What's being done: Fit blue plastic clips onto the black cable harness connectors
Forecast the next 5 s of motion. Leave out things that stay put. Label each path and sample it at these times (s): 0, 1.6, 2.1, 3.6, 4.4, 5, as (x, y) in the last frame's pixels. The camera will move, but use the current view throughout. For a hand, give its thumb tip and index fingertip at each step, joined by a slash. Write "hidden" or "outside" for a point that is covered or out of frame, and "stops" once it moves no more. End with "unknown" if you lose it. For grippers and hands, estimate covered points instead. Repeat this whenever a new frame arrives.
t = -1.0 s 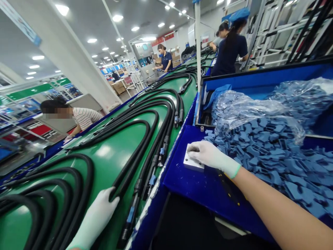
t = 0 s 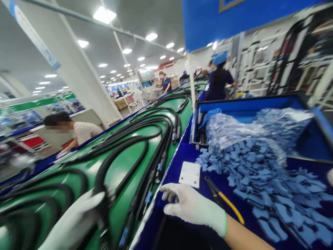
black corrugated hose with connector: (145, 142) (153, 139) (154, 141) (157, 141) stops
yellow-handled pliers: (220, 196) (222, 187) (193, 193) (210, 187) (219, 202) (219, 202)
left hand: (113, 185)/(116, 187) (176, 191)/(175, 187) (181, 189)/(182, 183) (191, 174)/(194, 171) (201, 206)/(212, 192) (165, 182)/(170, 178)
right hand: (167, 213)/(160, 194) (229, 203)/(224, 197) (209, 219)/(190, 207) (215, 214)/(208, 191) (209, 226)/(208, 203) (197, 224)/(191, 200)

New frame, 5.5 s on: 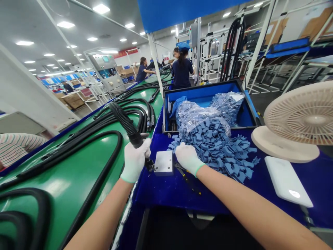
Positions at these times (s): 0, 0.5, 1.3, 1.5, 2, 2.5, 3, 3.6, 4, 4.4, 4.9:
black corrugated hose with connector: (120, 137) (120, 137) (121, 137) (121, 138) (134, 121) stops
black corrugated hose with connector: (43, 198) (43, 198) (43, 198) (43, 198) (47, 199) (36, 197) (96, 160) (99, 112) (94, 114) (117, 117) (129, 117)
yellow-handled pliers: (186, 177) (186, 177) (186, 177) (186, 177) (186, 177) (186, 177) (186, 177) (185, 169) (184, 166) (167, 172) (172, 176)
blue plastic clip: hidden (176, 153) (148, 158) (73, 232) outside outside outside hidden hidden hidden hidden
right hand: (179, 153)/(180, 152) (177, 156)/(173, 155) (154, 165)/(160, 162) (161, 162)/(159, 163) (160, 162)/(158, 164) (150, 182)/(146, 179) (145, 234)/(138, 222) (193, 180)/(191, 180) (186, 181)/(183, 177) (186, 193)/(165, 169) (186, 190)/(169, 183)

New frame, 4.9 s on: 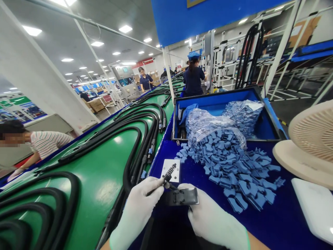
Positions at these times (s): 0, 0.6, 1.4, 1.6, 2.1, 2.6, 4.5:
black corrugated hose with connector: (138, 133) (145, 133) (144, 135) (148, 135) (130, 134) (134, 132) (135, 131)
yellow-handled pliers: (178, 188) (176, 186) (211, 186) stops
left hand: (163, 184)/(167, 180) (168, 175)/(172, 170) (171, 179)/(177, 170) (173, 193)/(180, 187) (183, 212)/(182, 176) (157, 187)/(163, 185) (163, 151)/(162, 147)
right hand: (192, 206)/(174, 195) (186, 199)/(184, 202) (187, 204)/(183, 186) (184, 204)/(181, 184) (184, 213)/(177, 191) (171, 218)/(178, 197) (166, 169)/(166, 171)

